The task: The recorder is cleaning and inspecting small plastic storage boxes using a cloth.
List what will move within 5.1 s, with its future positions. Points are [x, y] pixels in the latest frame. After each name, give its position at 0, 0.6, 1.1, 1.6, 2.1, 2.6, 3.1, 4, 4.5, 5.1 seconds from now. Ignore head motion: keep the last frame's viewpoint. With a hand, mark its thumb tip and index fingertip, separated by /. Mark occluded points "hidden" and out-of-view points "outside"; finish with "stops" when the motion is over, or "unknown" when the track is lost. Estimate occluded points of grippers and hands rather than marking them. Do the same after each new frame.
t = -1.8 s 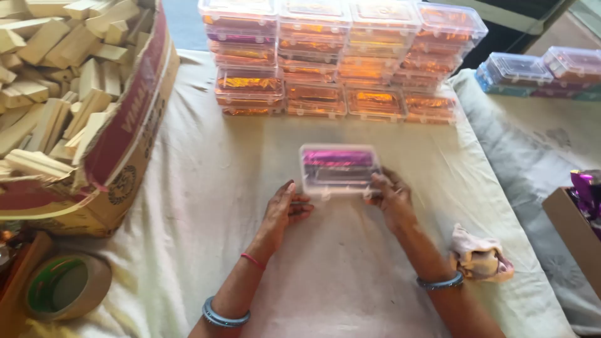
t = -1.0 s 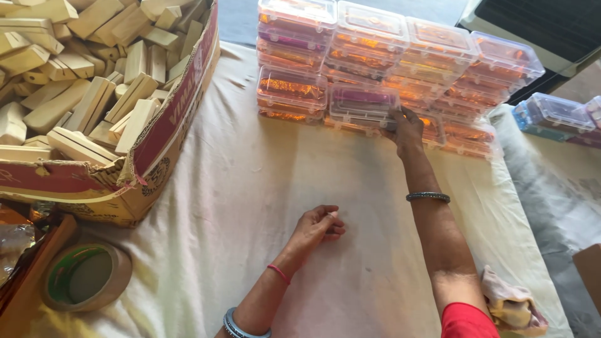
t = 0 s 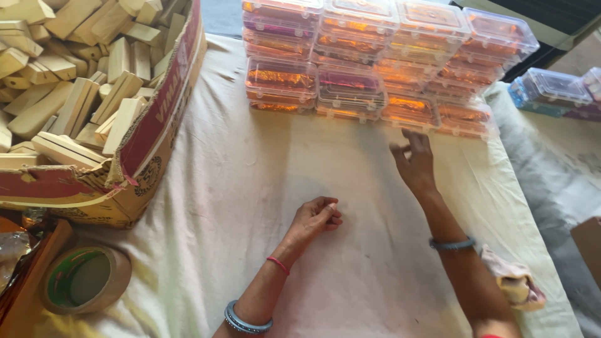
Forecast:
clear plastic box with purple foil contents: [350, 89] [350, 89] [354, 91] [354, 91] [355, 93] [355, 93] [356, 92] [356, 91] [364, 100] [365, 91]
left hand: [333, 203]/[337, 203] [347, 200]/[346, 190] [352, 119]/[358, 87] [345, 122]/[353, 98] [344, 125]/[351, 105] [344, 127]/[351, 105] [345, 126]/[352, 104] [339, 120]/[351, 102] [343, 178]/[351, 149] [350, 125]/[362, 96]
right hand: [393, 145]/[403, 130] [397, 135]/[407, 111] [392, 130]/[386, 103] [377, 120]/[384, 105] [375, 120]/[385, 109] [372, 118]/[383, 109] [372, 118]/[384, 107] [377, 143]/[390, 116] [395, 184]/[400, 172] [372, 114]/[368, 119]

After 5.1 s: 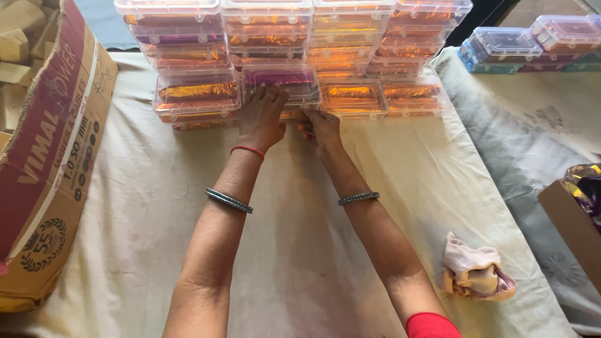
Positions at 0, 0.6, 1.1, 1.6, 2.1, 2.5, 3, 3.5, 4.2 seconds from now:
pale pink cloth rag: [477, 269] [477, 269] [477, 269] [477, 269] [477, 269] [477, 269] [477, 269] [479, 287] [387, 204]
left hand: [282, 125]/[286, 91] [274, 123]/[284, 92] [269, 124]/[277, 85] [264, 122]/[264, 92] [250, 99]/[258, 98] [249, 101]/[256, 101] [244, 133]/[240, 95] [220, 296]/[213, 260] outside/[143, 301]
right hand: [304, 108]/[302, 114] [303, 106]/[300, 116] [318, 119]/[326, 105] [323, 114]/[315, 88] [323, 114]/[313, 92] [322, 112]/[311, 92] [334, 147]/[336, 116] [455, 294]/[464, 263] [376, 205]/[389, 178]

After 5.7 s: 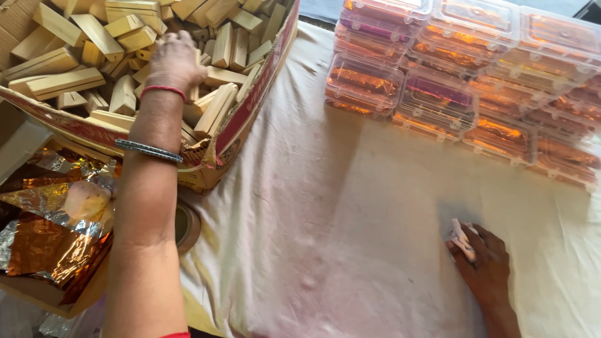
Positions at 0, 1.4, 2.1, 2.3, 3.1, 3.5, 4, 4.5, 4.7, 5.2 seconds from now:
pale pink cloth rag: [464, 240] [471, 241] [428, 247] [411, 246] [436, 244] [416, 243] [422, 241] [416, 245] [450, 238] [400, 257]
slotted wooden block: hidden [338, 184] [392, 210] [394, 215] [398, 235] [394, 224] [392, 226] [393, 225] [402, 235] [390, 216]
slotted wooden block: hidden [353, 189] [342, 185] stops
left hand: [195, 69]/[183, 44] [356, 170]/[346, 169] [389, 195]/[404, 196] [388, 204]/[405, 205] [389, 208]/[416, 209] [376, 197]/[410, 208] [391, 207]/[406, 209] [391, 204]/[406, 201] [410, 219]/[420, 213] [381, 200]/[395, 204]
right hand: [451, 243]/[462, 224] [441, 244]/[461, 216] [411, 244]/[414, 225] [393, 239]/[398, 218] [412, 238]/[424, 215] [393, 243]/[398, 222] [403, 239]/[414, 219] [394, 245]/[404, 224] [430, 230]/[440, 214] [384, 257]/[385, 233]

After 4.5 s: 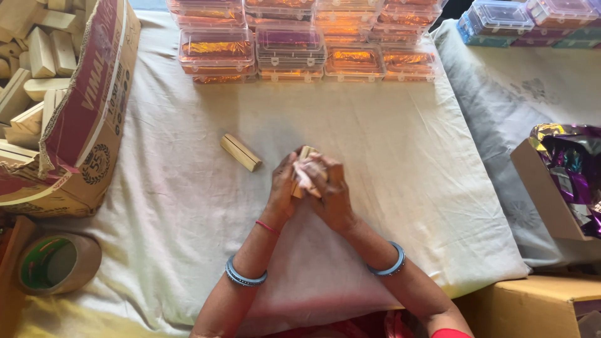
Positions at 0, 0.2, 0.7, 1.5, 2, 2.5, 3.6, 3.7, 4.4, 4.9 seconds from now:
pale pink cloth rag: [308, 173] [332, 155] [299, 188] [295, 191] [335, 162] [294, 200] [316, 199] [317, 197] [317, 204] [316, 205]
slotted wooden block: [302, 172] [312, 177] [296, 165] [289, 162] [315, 181] [290, 166] [300, 169] [299, 169] [296, 167] [306, 167]
left hand: [292, 154]/[306, 147] [311, 160]/[320, 153] [283, 154]/[297, 154] [274, 153]/[288, 147] [314, 164]/[327, 173] [279, 155]/[287, 143] [298, 158]/[297, 144] [295, 159]/[295, 144] [295, 157]/[291, 142] [306, 160]/[305, 144]
right hand: [304, 186]/[303, 164] [327, 161]/[329, 144] [298, 199]/[288, 177] [297, 204]/[287, 178] [330, 163]/[335, 144] [298, 210]/[284, 187] [311, 188]/[311, 183] [314, 187]/[313, 183] [305, 189]/[307, 183] [310, 188]/[312, 185]

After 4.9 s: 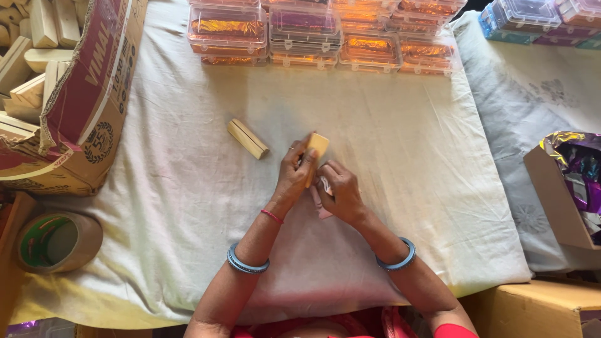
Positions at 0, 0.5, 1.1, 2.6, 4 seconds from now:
pale pink cloth rag: [322, 196] [344, 171] [337, 155] [304, 171] [299, 180]
slotted wooden block: [314, 156] [307, 158] [303, 157] [304, 154] [291, 154]
left hand: [314, 149]/[314, 132] [310, 147]/[314, 139] [290, 141]/[308, 145] [293, 142]/[303, 147] [278, 140]/[286, 133]
right hand: [318, 178]/[319, 175] [359, 151]/[356, 147] [336, 161]/[338, 154] [303, 179]/[298, 169] [297, 189]/[293, 179]

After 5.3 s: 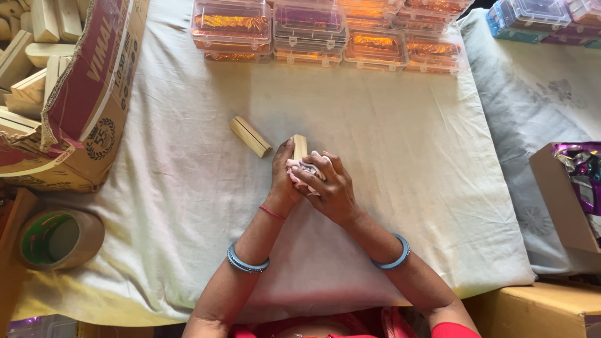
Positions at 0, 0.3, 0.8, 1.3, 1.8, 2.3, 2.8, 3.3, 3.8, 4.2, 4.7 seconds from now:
pale pink cloth rag: [304, 174] [323, 164] [349, 146] [327, 152] [313, 168] [327, 153] [302, 177] [302, 178] [320, 154] [327, 149] [305, 184]
slotted wooden block: [300, 157] [307, 158] [330, 175] [312, 161] [311, 154] [315, 165] [299, 155] [290, 154] [311, 169] [310, 159] [300, 156]
left hand: [287, 140]/[296, 140] [302, 143]/[306, 132] [337, 171]/[345, 155] [307, 144]/[319, 140] [295, 140]/[313, 137] [312, 145]/[325, 145] [287, 140]/[299, 137] [277, 139]/[288, 136] [308, 141]/[327, 147] [305, 141]/[320, 151] [298, 139]/[302, 142]
right hand: [298, 184]/[295, 171] [319, 170]/[319, 161] [352, 139]/[346, 135] [329, 152]/[327, 144] [313, 180]/[304, 166] [334, 152]/[328, 140] [301, 189]/[292, 181] [298, 189]/[288, 182] [319, 163]/[316, 152] [327, 152]/[324, 145] [306, 189]/[303, 185]

